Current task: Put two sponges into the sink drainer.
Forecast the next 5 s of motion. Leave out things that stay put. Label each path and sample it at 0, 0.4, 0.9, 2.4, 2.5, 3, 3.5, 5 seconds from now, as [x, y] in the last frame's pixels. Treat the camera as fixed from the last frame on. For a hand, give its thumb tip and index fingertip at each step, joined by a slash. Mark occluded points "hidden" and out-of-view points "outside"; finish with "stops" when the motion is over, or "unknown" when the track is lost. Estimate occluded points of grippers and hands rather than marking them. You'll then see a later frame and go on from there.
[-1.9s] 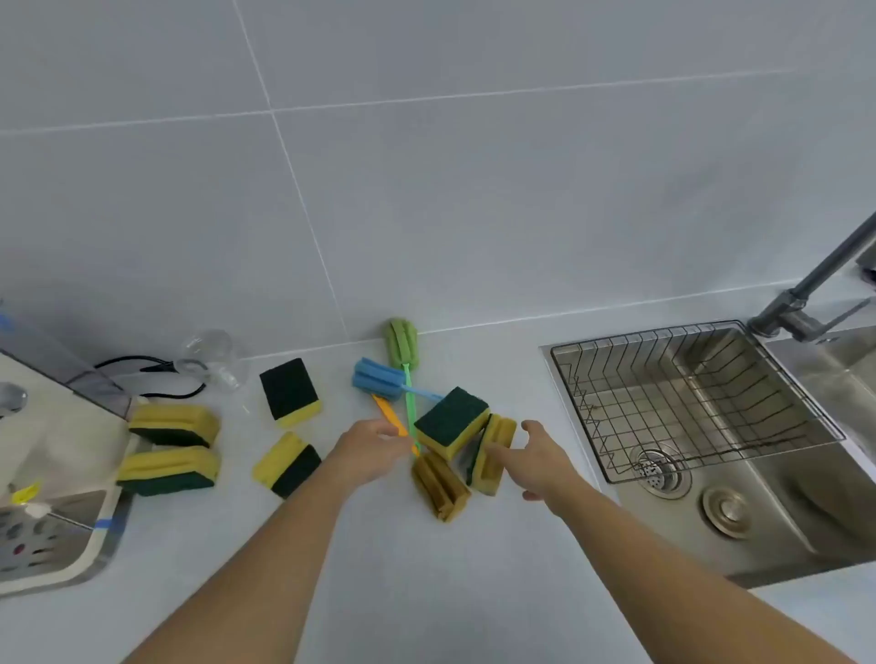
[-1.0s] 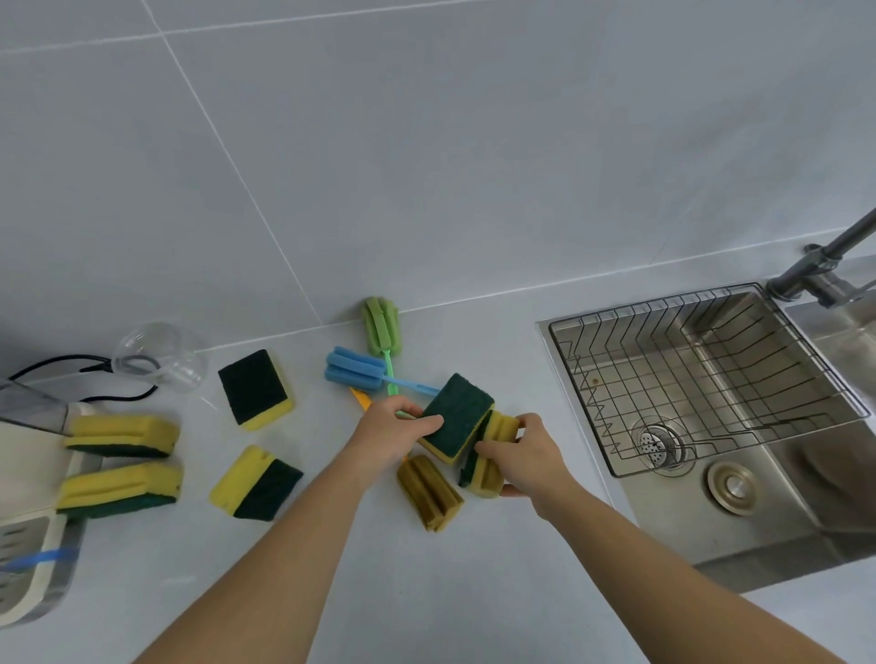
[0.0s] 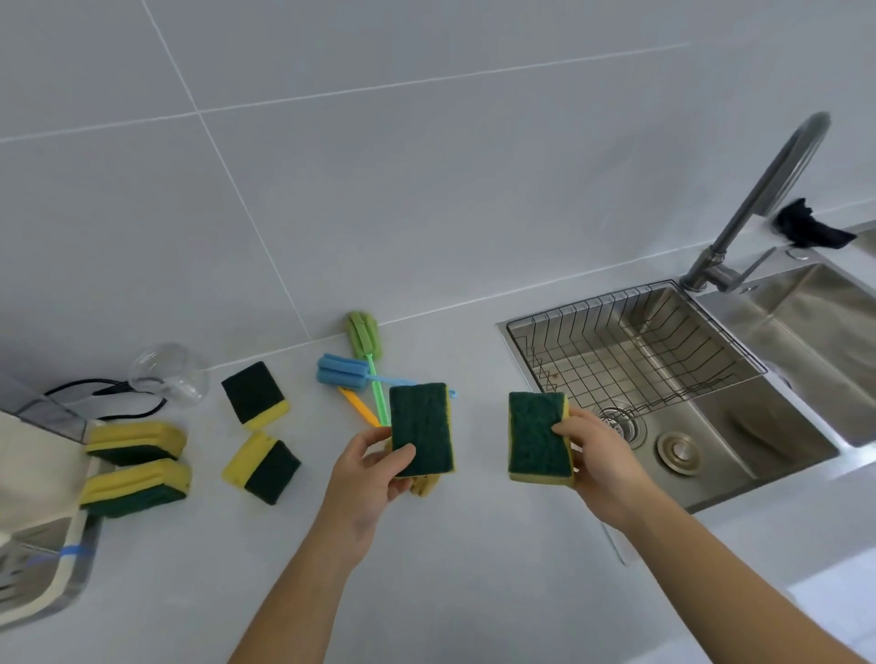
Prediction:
yellow and green sponge: [422, 429] [476, 403] [569, 368] [585, 365] [585, 366] [563, 355] [558, 352] [553, 358]
yellow and green sponge: [539, 437] [608, 406] [675, 358] [613, 356] [613, 356] [585, 348] stops
left hand: [410, 448]/[401, 431] [467, 424]/[466, 410] [570, 384]/[564, 378] [592, 390]/[578, 339] [590, 391]/[577, 342] [566, 377]/[556, 334] [570, 369]/[555, 339] [495, 398]/[489, 389]
right hand: [554, 431]/[542, 414] [626, 399]/[607, 387] [686, 349]/[670, 344] [628, 375]/[593, 329] [626, 373]/[592, 331] [597, 358]/[567, 327] [592, 357]/[569, 330] [594, 372]/[599, 369]

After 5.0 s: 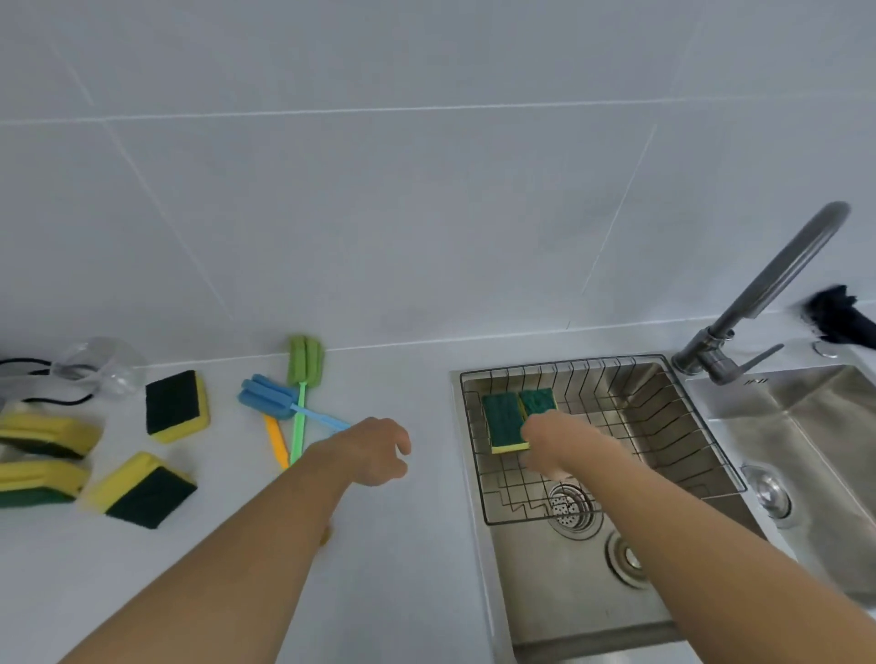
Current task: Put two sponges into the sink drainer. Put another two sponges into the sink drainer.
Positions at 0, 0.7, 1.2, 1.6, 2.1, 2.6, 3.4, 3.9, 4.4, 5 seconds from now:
yellow and green sponge: [40, 482] [40, 482] [40, 482] [48, 481] [56, 467] [82, 531] [301, 528] [451, 488] [503, 426] [514, 406]
yellow and green sponge: [141, 490] [141, 490] [141, 490] [158, 488] [151, 483] [194, 506] [419, 509] [557, 474] [582, 425] [553, 408]
left hand: [405, 462]/[409, 448] [107, 489]/[121, 480] outside/[2, 473] [3, 485]/[37, 454] [38, 480]/[39, 455] [47, 526]/[72, 516] [280, 513]/[291, 503] [438, 472]/[442, 469] [494, 413]/[481, 409] [505, 390]/[499, 384]
right hand: [526, 454]/[535, 452] [277, 477]/[291, 460] [165, 477]/[142, 437] [181, 470]/[152, 441] [150, 493]/[159, 458] [205, 483]/[199, 472] [438, 487]/[430, 478] [575, 461]/[562, 448] [594, 417]/[586, 411] [562, 395]/[561, 390]

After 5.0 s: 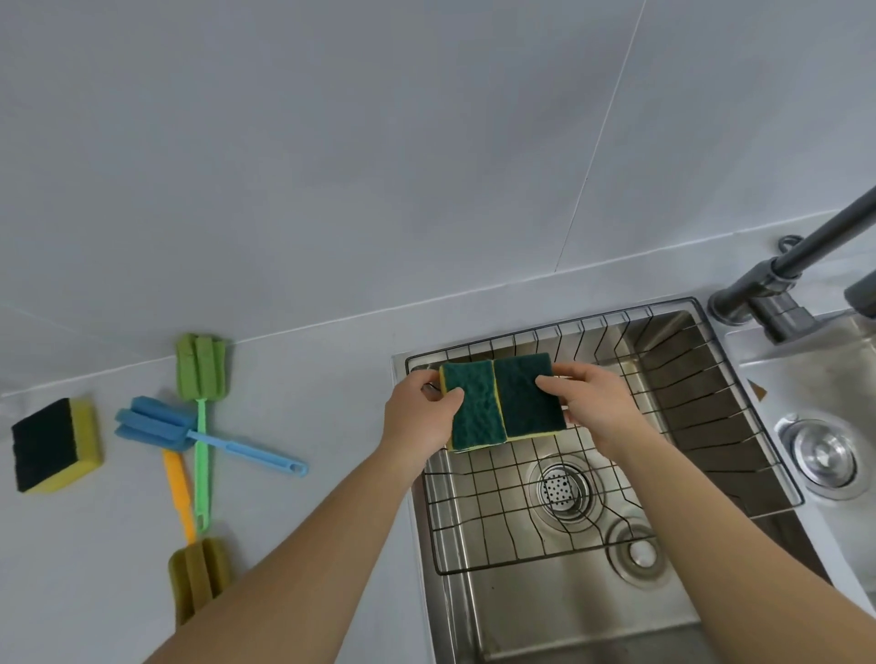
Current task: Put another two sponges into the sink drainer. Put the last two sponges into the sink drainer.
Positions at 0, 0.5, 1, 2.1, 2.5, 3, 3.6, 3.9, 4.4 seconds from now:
left hand: [456, 386]/[450, 375] [453, 395]/[442, 358] [483, 440]/[478, 367] [380, 495]/[379, 460] [230, 562]/[237, 528] outside outside outside outside
right hand: [540, 380]/[539, 369] [537, 372]/[537, 359] [535, 381]/[530, 360] [564, 465]/[567, 441] [466, 491]/[476, 486] [183, 540]/[218, 500] [48, 532]/[88, 506] [16, 510]/[59, 460] outside/[48, 437]

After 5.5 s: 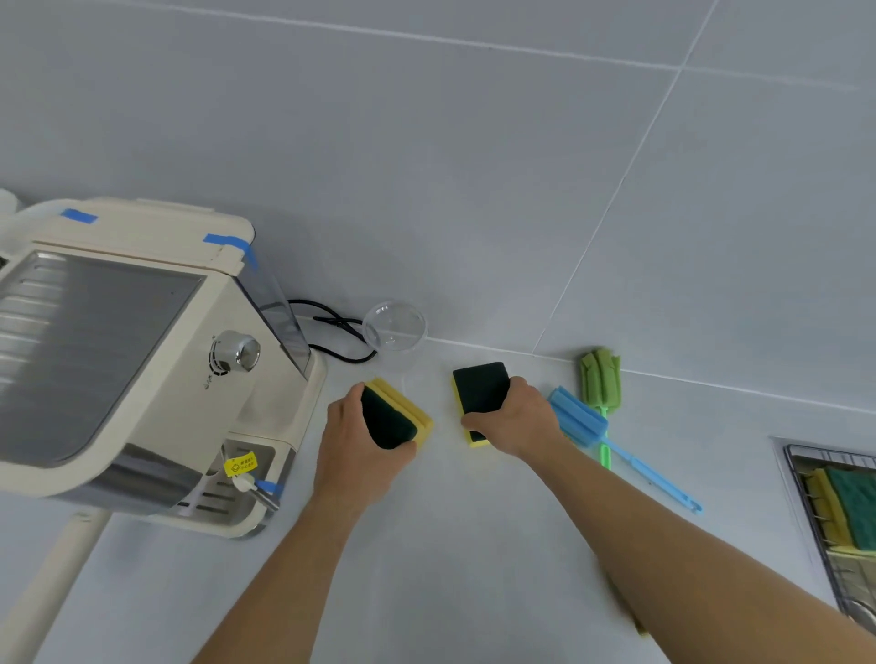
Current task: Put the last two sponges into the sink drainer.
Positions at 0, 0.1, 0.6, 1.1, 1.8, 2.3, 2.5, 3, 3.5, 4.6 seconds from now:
yellow and green sponge: [394, 415] [403, 423] [486, 467] [668, 504] outside outside outside outside outside outside
yellow and green sponge: [482, 398] [495, 403] [618, 459] [856, 540] outside outside outside outside outside outside
left hand: [415, 444]/[365, 382] [424, 455]/[378, 388] [524, 522]/[482, 427] [754, 577]/[692, 455] outside outside outside outside outside outside
right hand: [465, 418]/[499, 398] [480, 426]/[513, 408] [615, 500]/[644, 469] [859, 574]/outside outside outside outside outside outside outside

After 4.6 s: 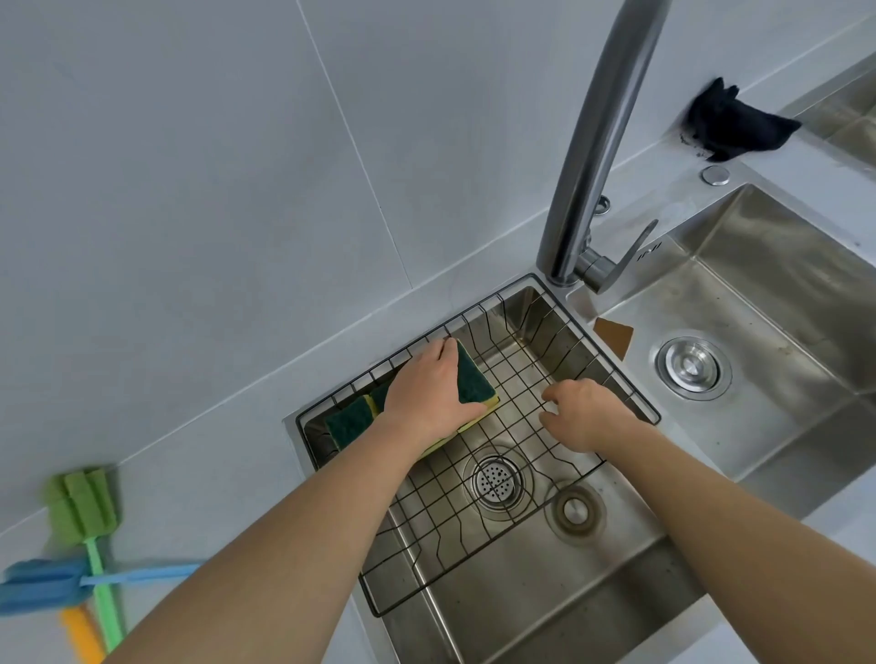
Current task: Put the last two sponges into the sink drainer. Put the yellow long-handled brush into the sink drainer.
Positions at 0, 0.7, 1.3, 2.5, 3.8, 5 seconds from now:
yellow long-handled sponge brush: [85, 638] [85, 638] [85, 638] [85, 638] outside outside
left hand: [490, 401]/[456, 334] [304, 547]/[302, 508] outside outside outside outside
right hand: [545, 408]/[546, 400] [523, 463]/[521, 443] [296, 604]/[319, 572] outside/[163, 663] outside [396, 626]/[389, 628]

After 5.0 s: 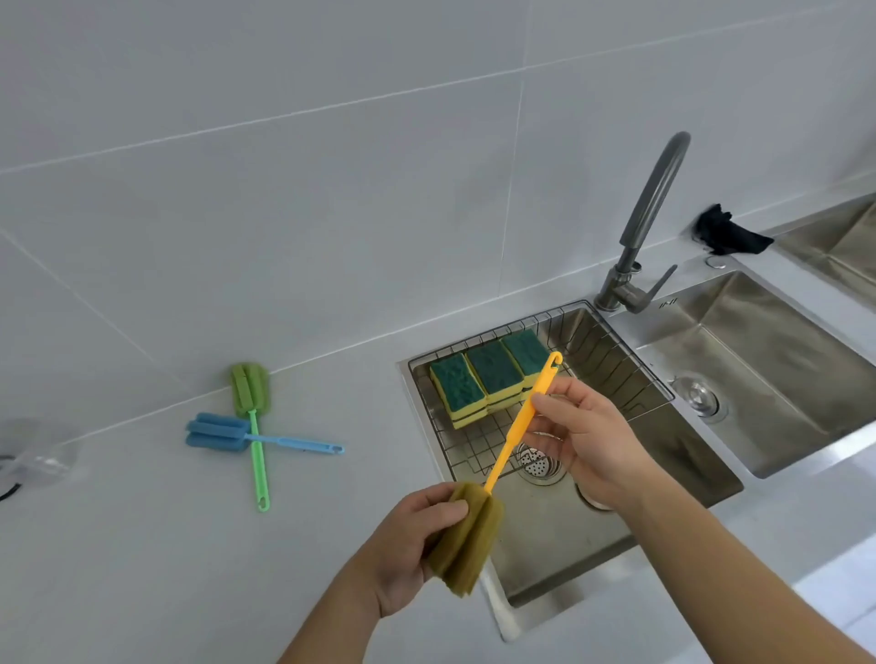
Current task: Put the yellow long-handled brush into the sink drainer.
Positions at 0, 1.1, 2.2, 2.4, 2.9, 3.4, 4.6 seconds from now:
yellow long-handled sponge brush: [493, 479] [552, 404] [526, 410] [523, 411] [516, 413] [519, 410] [470, 440]
left hand: [473, 513]/[488, 503] [524, 427]/[508, 422] [499, 428]/[494, 414] [485, 426]/[489, 416] [495, 438]/[501, 431] [505, 432]/[501, 423] [240, 535]/[238, 518]
right hand: [534, 400]/[532, 396] [604, 358]/[608, 351] [572, 387]/[571, 384] [568, 388]/[571, 386] [562, 389]/[567, 387] [569, 387]/[566, 383] [478, 430]/[487, 436]

